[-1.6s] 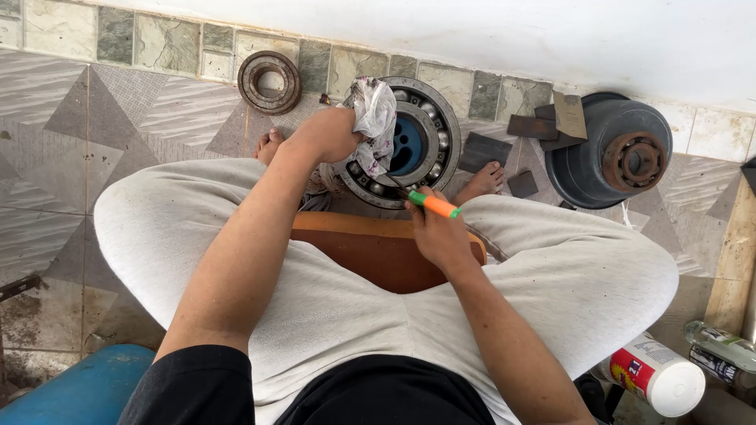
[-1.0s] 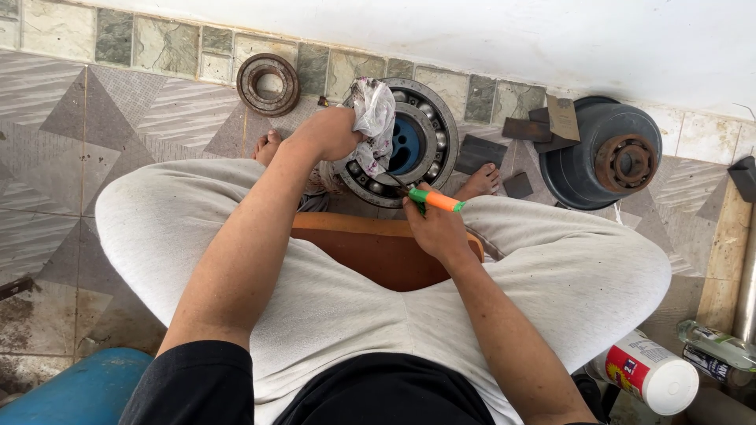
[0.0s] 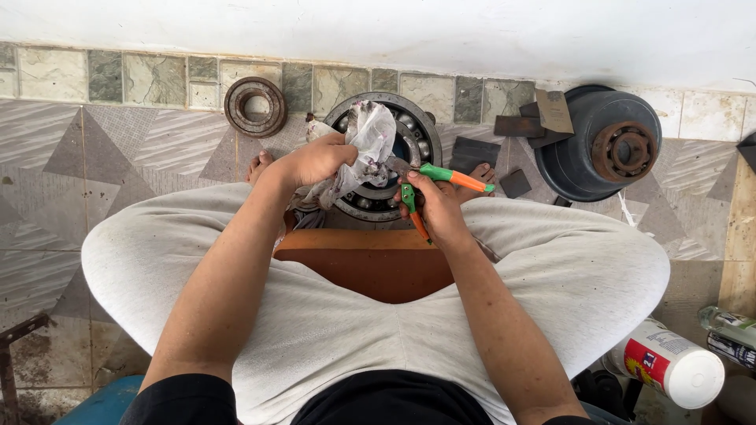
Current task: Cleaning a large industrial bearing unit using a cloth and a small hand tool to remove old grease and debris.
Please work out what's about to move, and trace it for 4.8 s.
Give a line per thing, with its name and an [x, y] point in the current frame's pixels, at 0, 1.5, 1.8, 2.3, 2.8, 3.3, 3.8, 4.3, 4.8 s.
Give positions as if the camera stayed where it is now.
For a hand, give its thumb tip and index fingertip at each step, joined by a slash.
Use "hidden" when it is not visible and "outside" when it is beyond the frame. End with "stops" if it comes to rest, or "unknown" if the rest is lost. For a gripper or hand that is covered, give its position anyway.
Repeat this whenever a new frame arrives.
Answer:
stained white cloth: [367, 142] [351, 136] [353, 135] [374, 151] [350, 134] stops
orange and green pruning shears: [423, 179] [394, 221] [406, 199] [414, 182] [402, 220] [394, 217] [397, 217] [398, 208] [405, 196]
left hand: [349, 158]/[353, 167] [343, 152]/[329, 152] [351, 153]/[339, 160] [373, 168]/[360, 177] [339, 145]/[325, 151] stops
right hand: [410, 173]/[398, 180] [386, 226]/[392, 216] [394, 212]/[400, 215] [400, 179]/[396, 186] [412, 241]/[401, 209] [404, 230]/[398, 207] [407, 226]/[399, 209] [400, 215]/[396, 211] [403, 212]/[405, 202]

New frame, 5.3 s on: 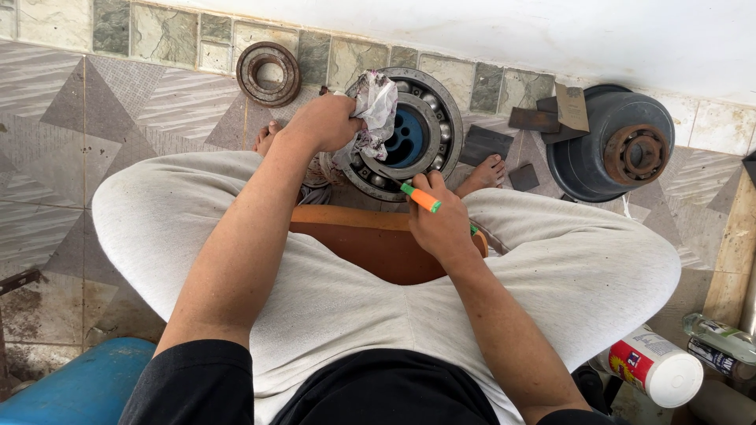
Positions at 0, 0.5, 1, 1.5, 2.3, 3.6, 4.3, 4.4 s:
stained white cloth: [374, 111] [373, 112] [373, 111] [372, 111] [394, 119] [368, 117] [396, 117] [393, 114]
orange and green pruning shears: [411, 191] [411, 178] [409, 173] [416, 165] [433, 147] [411, 171] [433, 150] [429, 150]
left hand: [362, 122]/[351, 124] [361, 122]/[348, 125] [361, 122]/[347, 123] [362, 123]/[345, 127] [393, 134]/[373, 145] [356, 122]/[341, 125] [389, 139]/[378, 145] [385, 134]/[370, 140]
right hand: [413, 199]/[416, 193] [409, 192]/[418, 190] [405, 185]/[418, 189] [411, 178]/[405, 178] [415, 153]/[417, 153] [402, 179]/[420, 189] [415, 138]/[409, 149] [417, 144]/[411, 151]

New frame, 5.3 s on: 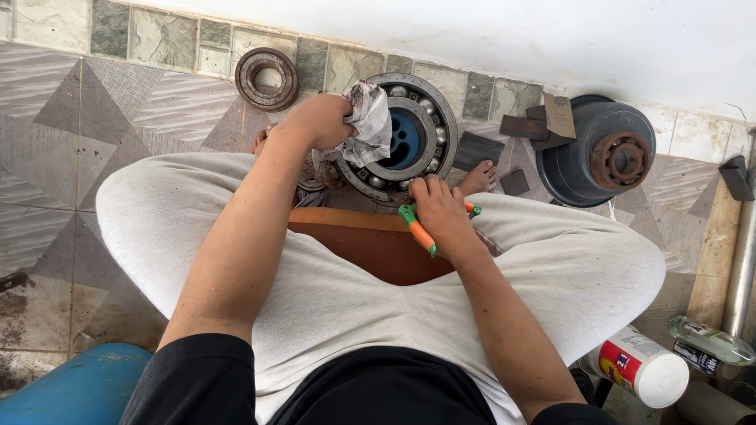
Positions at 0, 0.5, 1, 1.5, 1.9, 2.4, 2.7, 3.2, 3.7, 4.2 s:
stained white cloth: [369, 123] [368, 123] [368, 122] [388, 113] [401, 131] [368, 117] [368, 117] [367, 118] [392, 117] [371, 113]
orange and green pruning shears: [411, 214] [411, 208] [403, 211] [420, 208] [422, 193] [422, 210] [408, 204] [411, 186] [437, 165] [428, 187]
left hand: [355, 132]/[346, 123] [356, 132]/[347, 125] [355, 129]/[346, 124] [377, 134]/[365, 134] [393, 144]/[384, 155] [360, 125]/[343, 127] [361, 126]/[345, 128] [359, 126]/[346, 126] [382, 138]/[381, 139] [358, 119]/[339, 123]
right hand: [422, 224]/[419, 200] [419, 200]/[417, 191] [420, 231]/[411, 192] [431, 213]/[427, 192] [424, 179]/[420, 169] [426, 212]/[423, 194] [416, 201]/[411, 186] [408, 192]/[406, 181] [415, 171]/[419, 159] [411, 195]/[420, 188]

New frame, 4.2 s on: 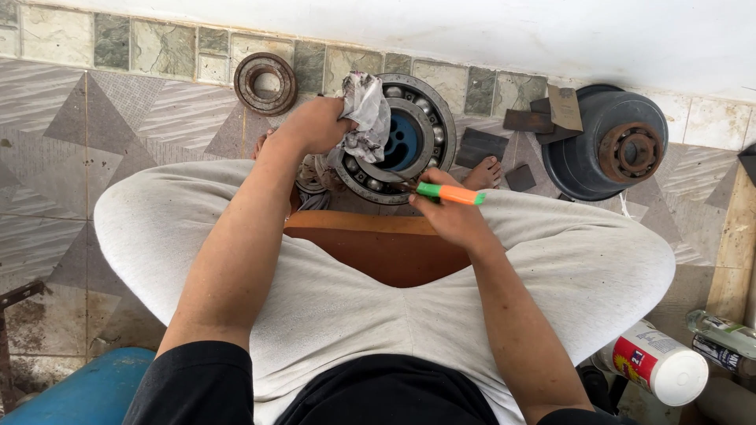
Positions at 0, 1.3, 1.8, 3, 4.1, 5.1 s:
stained white cloth: [366, 116] [394, 113] [382, 120] [375, 119] [369, 124] [365, 125]
orange and green pruning shears: [426, 189] [439, 172] [427, 184] [420, 186] [414, 187] [413, 184]
left hand: [354, 123]/[335, 127] [385, 135]/[373, 142] [369, 140]/[359, 137] [361, 135]/[358, 129] [353, 132]/[345, 125] [350, 130]/[347, 120]
right hand: [410, 197]/[419, 190] [415, 172]/[426, 172] [404, 181]/[421, 178] [411, 189]/[412, 188] stops

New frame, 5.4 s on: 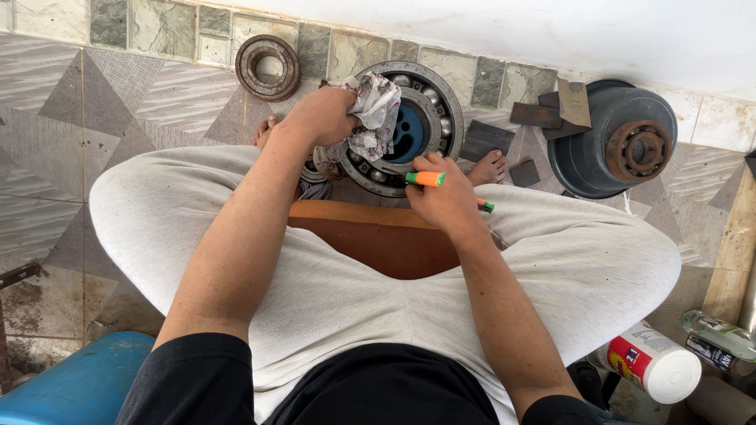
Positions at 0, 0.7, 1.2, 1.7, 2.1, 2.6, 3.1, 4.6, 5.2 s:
stained white cloth: [373, 114] [379, 112] [393, 115] [375, 110] [371, 113] stops
orange and green pruning shears: [415, 178] [410, 168] [440, 146] [451, 150] [416, 170] [412, 163] [415, 162] [437, 173] [414, 166]
left hand: [357, 119]/[352, 111] [368, 128]/[359, 123] [385, 130]/[377, 145] [359, 115]/[345, 126] [356, 120]/[345, 119] [356, 118]/[346, 119] [357, 119]/[344, 121] [359, 126]/[347, 123] [360, 125]/[344, 124]
right hand: [414, 190]/[419, 184] [408, 180]/[419, 186] [423, 156]/[425, 137] [444, 168]/[440, 161] [410, 182]/[418, 176] [404, 173]/[418, 181] [403, 168]/[418, 180] [440, 179]/[417, 179] [404, 172]/[426, 187]

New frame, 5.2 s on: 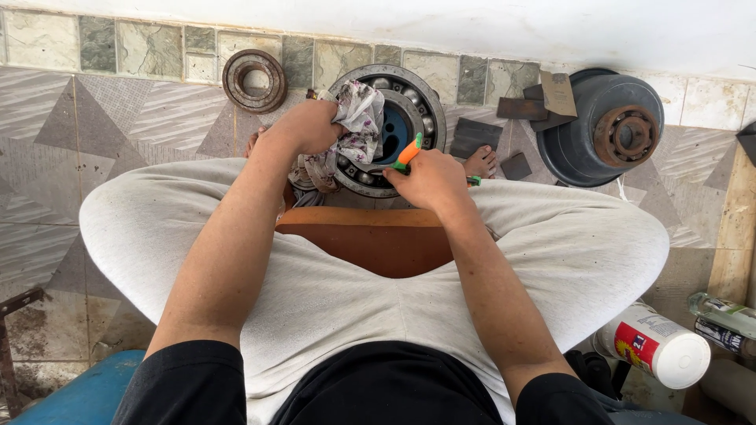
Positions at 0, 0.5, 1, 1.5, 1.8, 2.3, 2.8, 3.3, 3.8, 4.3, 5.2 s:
stained white cloth: [359, 119] [359, 119] [366, 116] [361, 111] [356, 114] [355, 115] [372, 120] [373, 107] [372, 100] [380, 112] [368, 93]
orange and green pruning shears: [400, 164] [398, 162] [416, 143] [440, 134] [411, 163] [403, 159] [419, 146] [420, 144] [429, 141] [438, 123] [403, 131]
left hand: [345, 128]/[329, 128] [345, 129]/[330, 128] [357, 127]/[352, 137] [344, 115]/[334, 130] [335, 120]/[325, 127] [336, 121]/[325, 125] [377, 141]/[359, 154] [375, 126]/[357, 134] [366, 114]/[353, 128] [377, 128]/[366, 140] [372, 106]/[369, 117]
right hand: [391, 171]/[413, 184] [384, 165]/[404, 179] [404, 135]/[406, 151] [428, 113]/[434, 138] [398, 167]/[425, 185] [390, 169]/[400, 183] [404, 132]/[407, 150] [411, 118]/[415, 141] [427, 115]/[414, 136] [465, 104]/[442, 122] [414, 124]/[390, 146]

